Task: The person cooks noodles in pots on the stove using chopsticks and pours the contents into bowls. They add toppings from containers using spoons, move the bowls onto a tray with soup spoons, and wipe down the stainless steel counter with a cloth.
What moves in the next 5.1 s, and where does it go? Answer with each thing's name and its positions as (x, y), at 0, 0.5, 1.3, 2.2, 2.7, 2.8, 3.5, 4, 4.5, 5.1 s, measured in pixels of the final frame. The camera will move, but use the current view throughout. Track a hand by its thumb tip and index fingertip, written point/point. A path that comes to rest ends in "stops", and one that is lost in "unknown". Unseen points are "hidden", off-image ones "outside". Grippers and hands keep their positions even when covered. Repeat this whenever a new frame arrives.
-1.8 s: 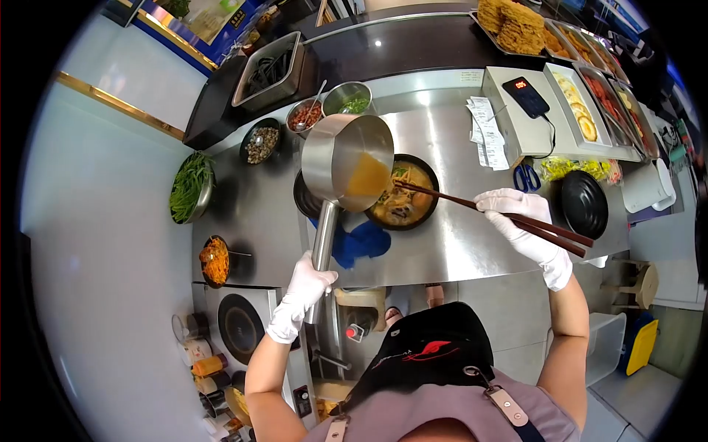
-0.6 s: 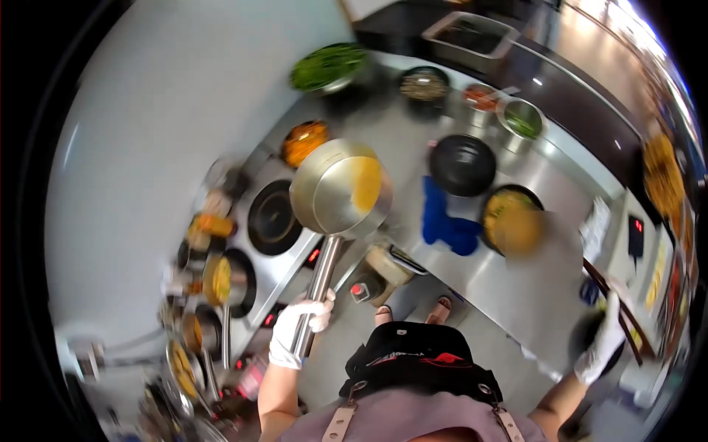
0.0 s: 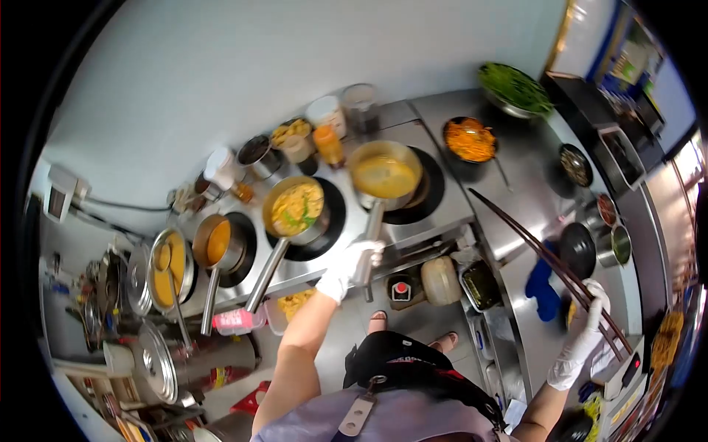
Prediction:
steel saucepan: (297, 211) (297, 211) (304, 210) (358, 188) (504, 215) (528, 222) (568, 216) (575, 211) stops
long brown chopsticks: (555, 263) (320, 207) (305, 226) (415, 223) (556, 292) (575, 295) (623, 297) (615, 317) (618, 320) (622, 323)
bunch of noodles with greens: (297, 209) (297, 209) (297, 209) (344, 191) (500, 206) (526, 215) (601, 229) (604, 247) (606, 264) (617, 271)
left hand: (381, 242)/(381, 244) (272, 262)/(265, 254) (295, 286)/(295, 283) (310, 303)/(312, 293) (444, 321)/(444, 309) (477, 319)/(475, 309) (553, 279)/(549, 273) (563, 260)/(560, 256) (564, 257)/(563, 249) (568, 255)/(567, 250)
right hand: (599, 298)/(591, 286) (319, 205)/(313, 204) (301, 223)/(297, 220) (447, 225)/(437, 221) (573, 305)/(570, 299) (590, 312)/(587, 306) (631, 317)/(629, 312) (621, 334)/(620, 329) (625, 322)/(622, 317) (617, 319)/(621, 314)

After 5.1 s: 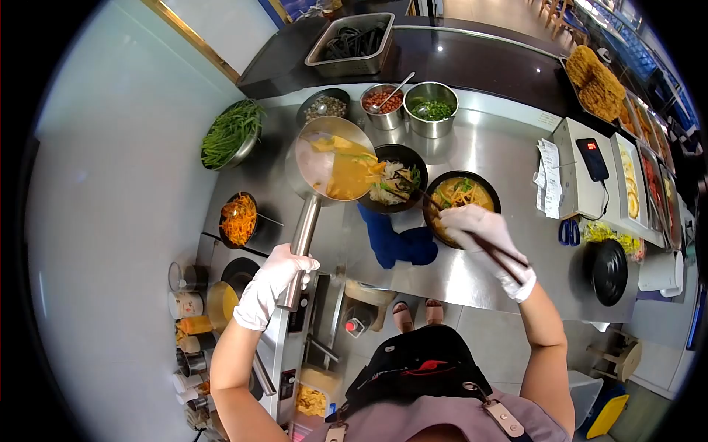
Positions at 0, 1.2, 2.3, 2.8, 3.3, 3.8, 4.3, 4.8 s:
steel saucepan: (332, 161) (341, 159) (349, 156) (347, 155) (339, 154) (338, 152) (344, 151) (337, 151)
long brown chopsticks: (462, 227) (471, 201) (453, 154) (448, 161) (477, 178) (501, 207) (429, 186) (420, 169)
right hand: (450, 232)/(446, 223) (476, 195)/(472, 192) (455, 141)/(451, 144) (483, 144)/(476, 147) (524, 169)/(516, 169) (492, 195)/(486, 191) (419, 183)/(415, 177) (407, 167)/(402, 159)

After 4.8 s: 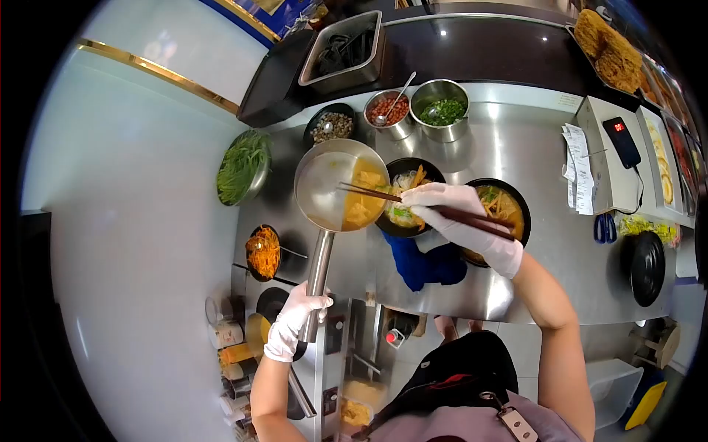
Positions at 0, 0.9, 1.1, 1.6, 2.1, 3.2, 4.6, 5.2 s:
steel saucepan: (342, 185) (339, 184) (339, 180) (340, 175) (341, 173) (348, 173) (358, 161) (361, 159)
long brown chopsticks: (427, 207) (450, 172) (446, 178) (449, 189) (441, 186) (463, 211) (481, 236) (467, 252)
left hand: (331, 298)/(326, 290) (329, 299)/(322, 289) (330, 294)/(323, 284) (335, 288)/(326, 278) (335, 284)/(326, 277) (336, 287)/(326, 278) (327, 290)/(311, 270) (332, 293)/(312, 272)
right hand: (412, 207)/(405, 198) (442, 164)/(435, 161) (435, 174)/(430, 168) (435, 189)/(429, 182) (429, 186)/(424, 180) (447, 214)/(439, 205) (476, 241)/(472, 233) (465, 265)/(460, 257)

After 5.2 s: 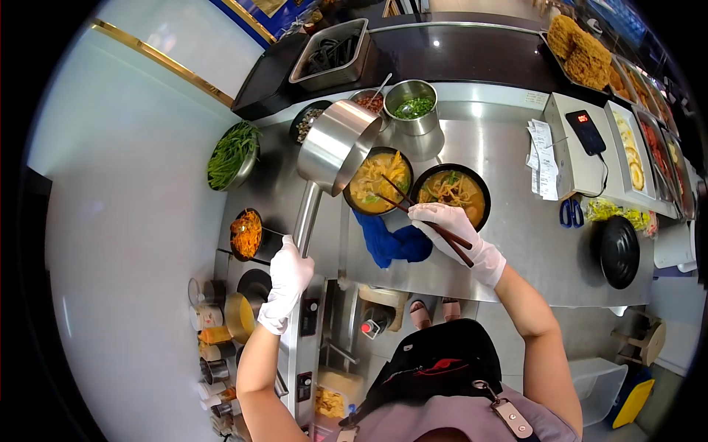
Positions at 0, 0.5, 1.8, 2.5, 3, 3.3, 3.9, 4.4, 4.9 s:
steel saucepan: (241, 317) (241, 317) (241, 317) (241, 317) (241, 317) (241, 317) (248, 308) (318, 231) (385, 169)
steel saucepan: (338, 147) (341, 157) (251, 384) (247, 376) stops
long brown chopsticks: (426, 220) (425, 233) (245, 393) (251, 389) stops
left hand: (304, 255)/(288, 236) (318, 270)/(303, 255) (279, 424)/(282, 419) (265, 420)/(276, 415) (264, 416)/(274, 411) (261, 389)/(262, 384) (292, 375)/(291, 373) (354, 352)/(347, 344) (397, 298)/(385, 288)
right hand: (418, 223)/(413, 215) (419, 237)/(413, 228) (245, 406)/(237, 407) (251, 395)/(243, 390) (284, 393)/(284, 388) (323, 366)/(324, 363) (376, 362)/(377, 358) (427, 334)/(428, 327) (470, 321)/(468, 316)

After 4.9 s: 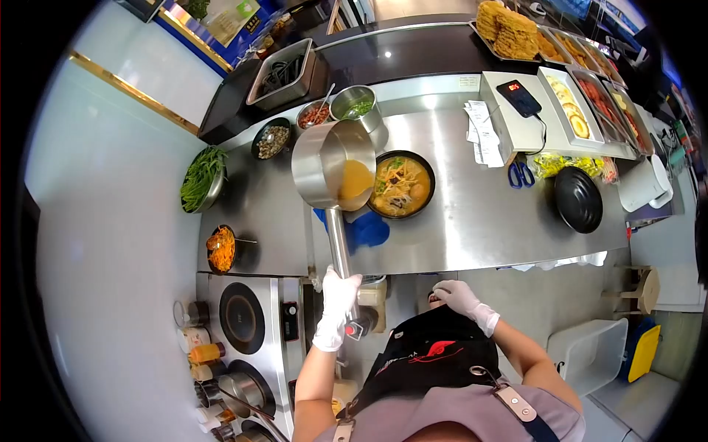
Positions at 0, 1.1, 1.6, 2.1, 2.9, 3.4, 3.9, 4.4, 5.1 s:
steel saucepan: (334, 166) (334, 176) (225, 322) (228, 323) (228, 311) stops
black bowl of noodle soup: (399, 185) (399, 185) (399, 185) (399, 185) (399, 184) (398, 159) (393, 145) stops
left hand: (357, 273)/(346, 268) (365, 290)/(361, 282) (262, 375)/(266, 370) (257, 357)/(262, 355) (348, 191)/(376, 195) (349, 167)/(375, 172) (356, 158)/(372, 159) (369, 215)/(370, 213) (347, 222)/(346, 215)
right hand: (437, 289)/(435, 287) (430, 294)/(428, 290) (346, 323)/(346, 319) (350, 311)/(351, 307) (435, 158)/(427, 166) (426, 128)/(420, 139) (416, 109)/(412, 121) (450, 195)/(449, 198) (378, 216)/(371, 206)

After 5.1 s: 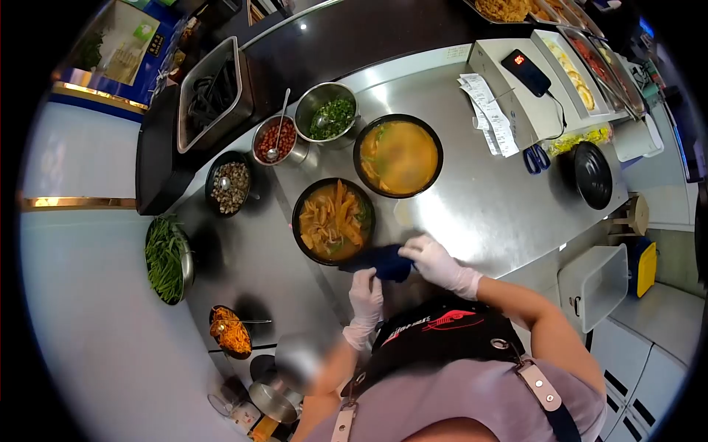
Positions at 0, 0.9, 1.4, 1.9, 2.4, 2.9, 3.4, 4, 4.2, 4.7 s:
blue cloth: (381, 263) (416, 244) (434, 247) hidden hidden hidden hidden hidden hidden (446, 245)
left hand: (377, 274)/(374, 268) (404, 247)/(398, 238) (392, 220)/(378, 214) unknown
right hand: (415, 259)/(404, 251) (453, 242)/(448, 237) (497, 260)/(491, 262) unknown

